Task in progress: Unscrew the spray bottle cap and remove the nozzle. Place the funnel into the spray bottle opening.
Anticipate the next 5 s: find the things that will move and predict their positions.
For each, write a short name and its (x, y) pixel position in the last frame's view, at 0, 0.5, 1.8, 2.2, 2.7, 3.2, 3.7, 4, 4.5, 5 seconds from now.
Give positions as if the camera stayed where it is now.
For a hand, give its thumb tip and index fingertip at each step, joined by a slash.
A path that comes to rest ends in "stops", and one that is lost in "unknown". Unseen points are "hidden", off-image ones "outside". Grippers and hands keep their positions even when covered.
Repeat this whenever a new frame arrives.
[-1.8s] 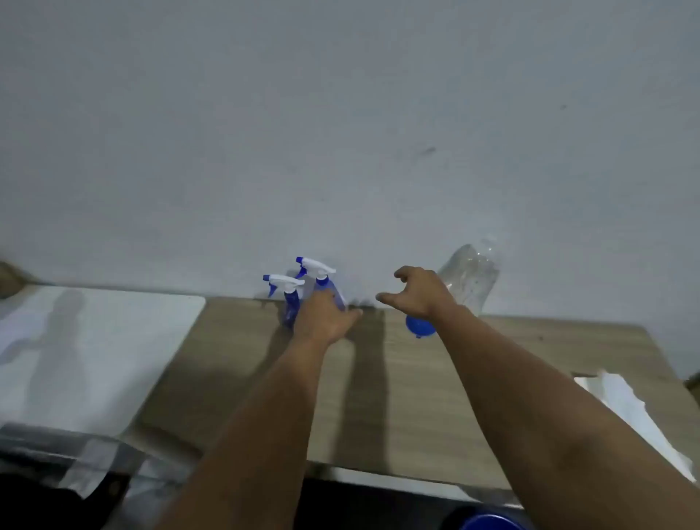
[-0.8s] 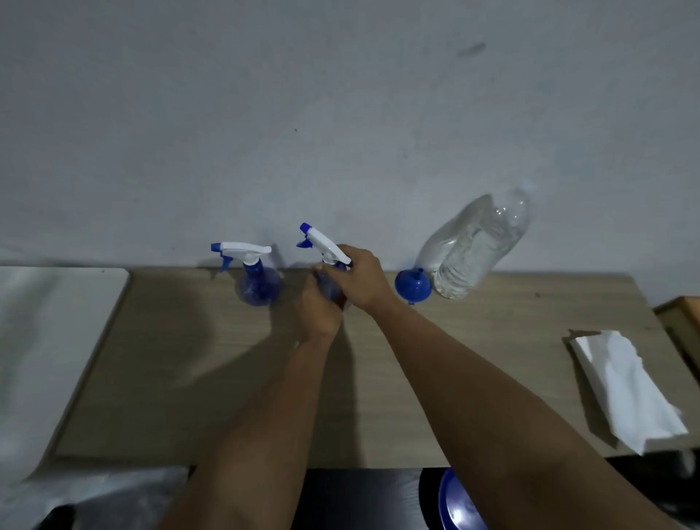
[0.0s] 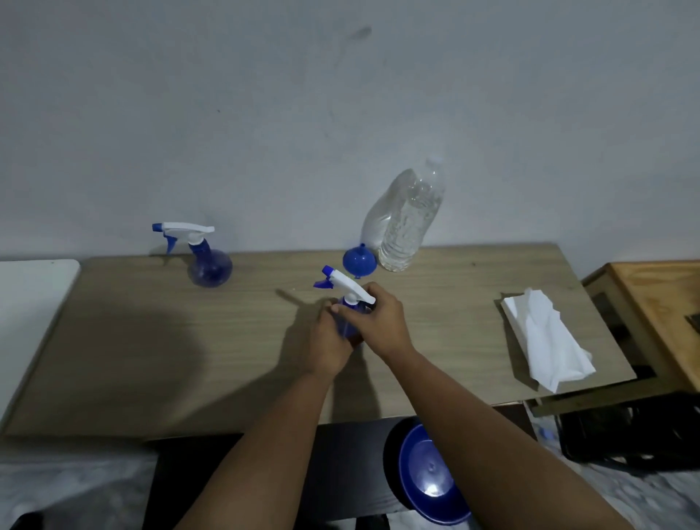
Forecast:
blue translucent spray bottle body: (349, 321) (350, 323) (356, 338) (354, 336) (353, 334) (343, 349) (342, 350) (338, 345) (337, 343) (335, 339)
white and blue spray nozzle with tube: (347, 286) (349, 291) (354, 316) (351, 316) (416, 238) (413, 327) (402, 330) (386, 334) stops
blue plastic funnel: (360, 260) (360, 260) (360, 260) (360, 260) (360, 260) (360, 260) (360, 260) (360, 260) (351, 258) (356, 291)
left hand: (362, 335)/(347, 311) (355, 330)/(348, 323) (361, 349)/(351, 333) (358, 349)/(349, 334) (375, 349)/(346, 334) (359, 360)/(335, 345) (360, 360)/(333, 340) (359, 356)/(330, 337) (359, 353)/(326, 332) (360, 353)/(330, 330)
right hand: (335, 309)/(351, 302) (339, 308)/(351, 300) (351, 328)/(351, 307) (347, 331)/(350, 308) (397, 236)/(395, 235) (410, 339)/(423, 351) (403, 337)/(423, 339) (391, 297)/(406, 296) (356, 272)/(357, 247) (355, 297)/(358, 273)

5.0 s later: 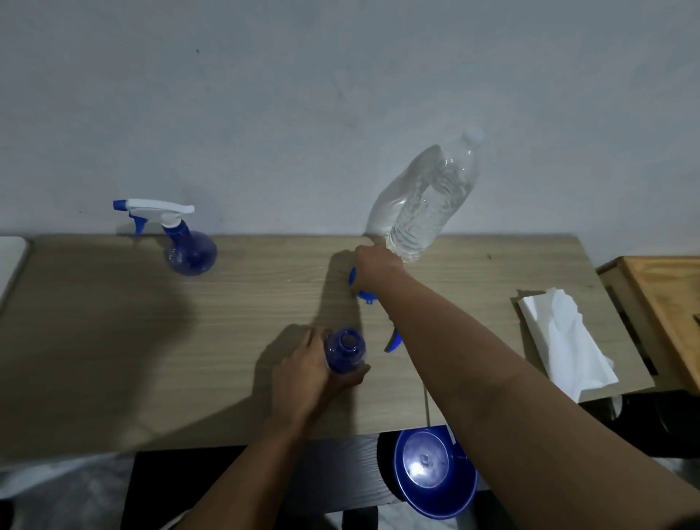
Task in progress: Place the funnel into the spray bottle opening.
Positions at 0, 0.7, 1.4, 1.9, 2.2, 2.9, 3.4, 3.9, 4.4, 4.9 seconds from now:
blue plastic funnel: (360, 283) (362, 297) (361, 299) (360, 301) (361, 303) (371, 319) (369, 318) (362, 277) (375, 301) (376, 306)
right hand: (361, 292)/(364, 264) (358, 314)/(370, 279) (360, 321)/(371, 279) (362, 319)/(370, 279) (360, 320)/(371, 282) (367, 303)/(369, 281) (379, 308)/(380, 293) (376, 306)/(381, 304) (361, 268)/(398, 267) (362, 297)/(379, 299)

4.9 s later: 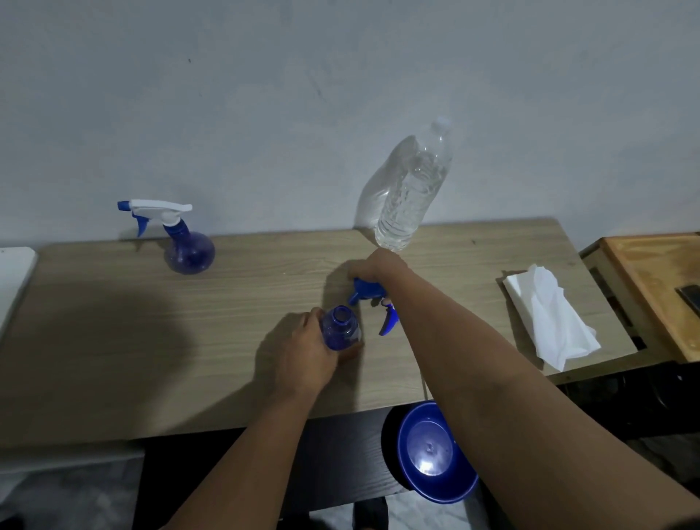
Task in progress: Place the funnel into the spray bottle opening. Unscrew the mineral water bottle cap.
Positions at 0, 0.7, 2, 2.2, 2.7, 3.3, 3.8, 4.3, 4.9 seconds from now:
blue plastic funnel: (367, 290) (349, 269) (335, 289) (336, 289) (346, 291) stops
large clear mineral water bottle: (413, 190) (413, 190) (413, 190) (413, 190) (413, 190) (426, 170) (453, 189) (508, 278) (491, 283)
small white bottle cap: (442, 125) (442, 125) (442, 125) (442, 125) (442, 125) (454, 123) (490, 151) (561, 226) (555, 234)
left hand: (354, 336)/(329, 323) (364, 345)/(331, 330) (332, 311)/(345, 308) (346, 313)/(338, 320) (462, 339)/(436, 336) (466, 177)/(403, 163) (486, 201)/(448, 175) (560, 285)/(510, 243) (540, 293)/(504, 237)
right hand: (353, 282)/(370, 283) (333, 299)/(347, 248) (315, 337)/(331, 261) (310, 338)/(334, 248) (417, 196)/(446, 165) (436, 127)/(448, 121) (475, 156)/(492, 160) (535, 230)/(557, 235) (532, 236)/(542, 238)

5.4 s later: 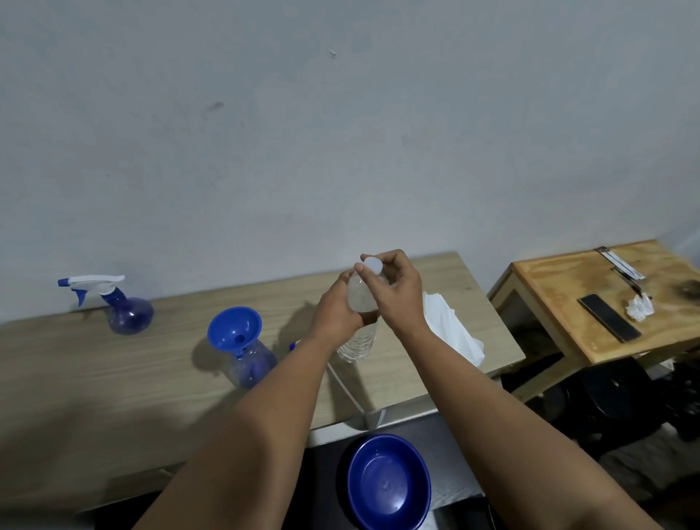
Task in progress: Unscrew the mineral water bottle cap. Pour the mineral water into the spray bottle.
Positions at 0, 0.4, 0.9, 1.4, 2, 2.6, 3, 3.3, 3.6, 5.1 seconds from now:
large clear mineral water bottle: (361, 310) (361, 311) (360, 312) (360, 311) (360, 312) (361, 313) (361, 313) (361, 311) (360, 311) (320, 342)
small white bottle cap: (373, 266) (371, 268) (369, 266) (368, 265) (398, 352) (383, 364) stops
left hand: (385, 312)/(362, 276) (382, 317)/(359, 277) (382, 315)/(360, 278) (379, 316)/(355, 276) (382, 317)/(356, 275) (366, 343)/(334, 315) (278, 409)/(257, 423) (242, 381)/(187, 348) (252, 362)/(197, 311) (255, 361)/(223, 316)
right hand: (359, 268)/(372, 263) (355, 271)/(364, 265) (363, 267)/(366, 261) (357, 271)/(361, 262) (387, 355)/(393, 349) (388, 353)/(404, 329) (343, 342)/(384, 289) (330, 315)/(372, 296) (341, 305)/(371, 295) (299, 328)/(310, 294)

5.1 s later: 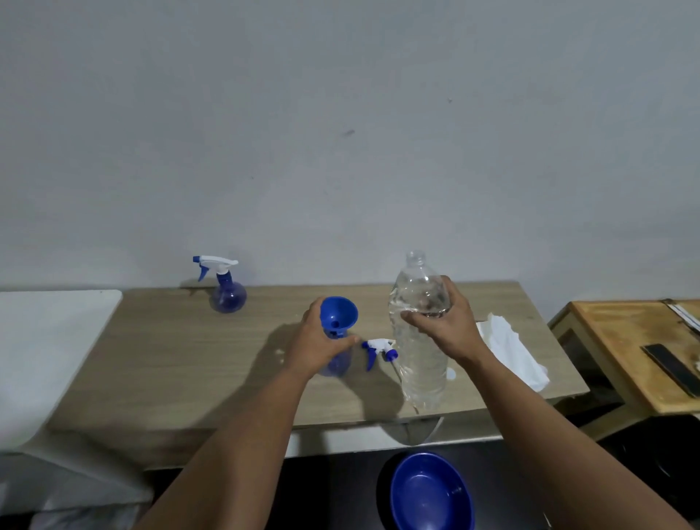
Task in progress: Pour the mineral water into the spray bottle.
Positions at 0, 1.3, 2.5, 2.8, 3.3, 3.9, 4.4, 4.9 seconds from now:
large clear mineral water bottle: (420, 331) (407, 371) (412, 372) (415, 373) (418, 374) (411, 368) (416, 307) (429, 273)
right hand: (405, 316)/(418, 289) (378, 354)/(373, 324) (378, 356)/(369, 335) (379, 356)/(370, 336) (379, 357)/(370, 336) (378, 350)/(371, 325) (405, 294)/(414, 269) (418, 257)/(440, 241)

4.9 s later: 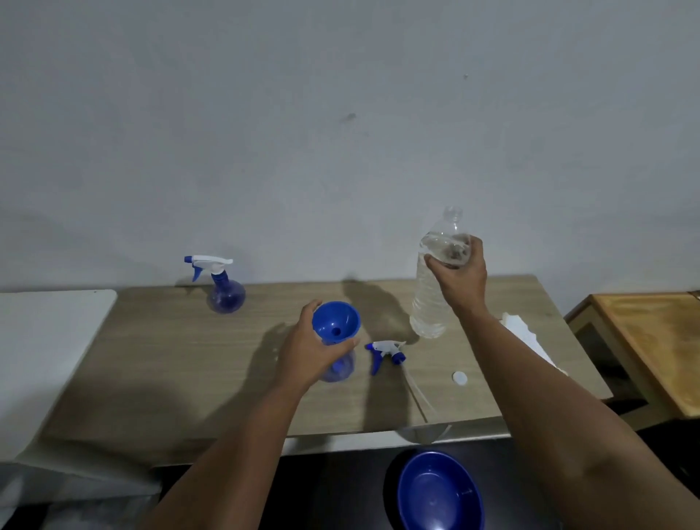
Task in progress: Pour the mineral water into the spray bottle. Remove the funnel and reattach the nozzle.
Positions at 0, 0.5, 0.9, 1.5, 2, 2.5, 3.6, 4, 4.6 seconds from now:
blue translucent spray bottle body: (336, 364) (341, 356) (341, 360) (342, 365) (348, 363) (348, 363) (339, 352) (337, 348) (335, 347)
blue plastic funnel: (336, 322) (343, 313) (343, 317) (343, 323) (367, 315) (367, 315) (366, 285) (372, 313) (365, 323)
large clear mineral water bottle: (440, 275) (429, 289) stops
left hand: (358, 341)/(325, 303) (362, 338)/(331, 301) (362, 340)/(329, 302) (359, 339)/(320, 301) (394, 300)/(362, 269) (368, 311)/(333, 284) (351, 347)/(342, 332) stops
right hand: (427, 258)/(452, 240) (418, 275)/(444, 262) (416, 287)/(453, 264) (436, 324)/(460, 297) (453, 355)/(466, 337) (420, 349)/(418, 350) (385, 296)/(379, 295) (382, 331)/(376, 315) (380, 341)/(387, 334)

